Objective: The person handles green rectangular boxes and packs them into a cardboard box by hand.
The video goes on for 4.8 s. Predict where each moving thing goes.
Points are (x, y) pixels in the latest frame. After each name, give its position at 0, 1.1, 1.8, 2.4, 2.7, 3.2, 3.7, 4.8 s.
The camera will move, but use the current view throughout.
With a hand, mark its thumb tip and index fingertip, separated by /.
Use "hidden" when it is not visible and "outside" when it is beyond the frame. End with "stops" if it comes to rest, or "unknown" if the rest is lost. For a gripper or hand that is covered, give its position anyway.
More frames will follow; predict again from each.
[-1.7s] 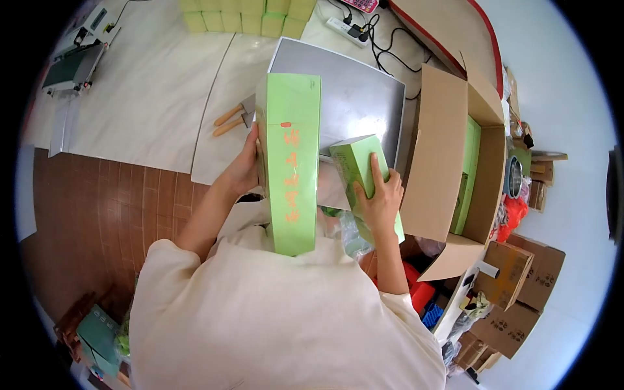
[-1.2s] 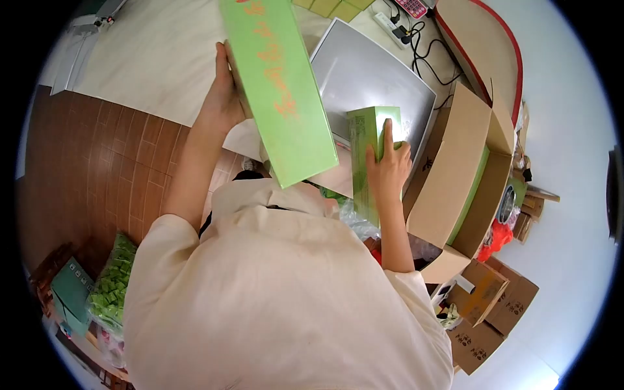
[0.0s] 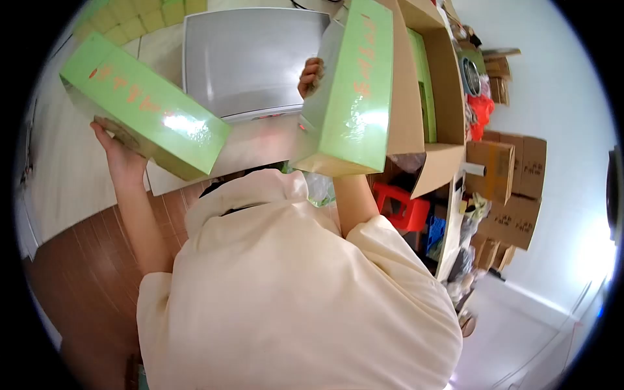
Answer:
green rectangular box: (144, 109) (117, 218) (109, 196) (124, 168) (131, 163) (138, 185) (195, 175) (243, 154)
green rectangular box: (347, 90) (138, 103) (162, 84) (300, 26) (307, 29) (243, 60) (246, 68) (271, 46)
left hand: (94, 122)/(124, 102) (90, 259)/(95, 232) (79, 243)/(84, 212) (85, 199)/(97, 173) (88, 194)/(102, 171) (107, 214)/(110, 195) (213, 185)/(174, 162) (258, 164)/(258, 141)
right hand: (358, 72)/(326, 55) (120, 123)/(99, 101) (142, 91)/(135, 52) outside (298, 3)/(277, 0) (226, 69)/(208, 38) (241, 79)/(227, 44) (278, 73)/(264, 34)

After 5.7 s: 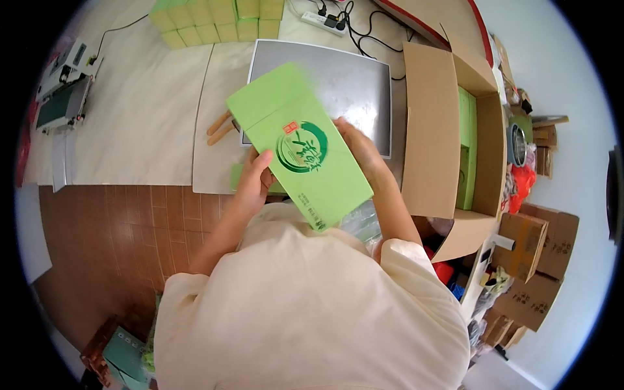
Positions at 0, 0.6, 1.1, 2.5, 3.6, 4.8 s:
green rectangular box: (300, 146) (299, 125) (333, 110) (333, 115) (333, 114) (465, 208)
left hand: (267, 150)/(274, 137) (281, 150)/(263, 134) (287, 170)/(291, 168) (298, 135)/(291, 113) (252, 173)/(248, 160) (439, 191)/(440, 174)
right hand: (337, 120)/(318, 124) (293, 164)/(299, 97) (321, 136)/(319, 93) (335, 139)/(327, 96) (331, 133)/(332, 96) (487, 225)/(479, 211)

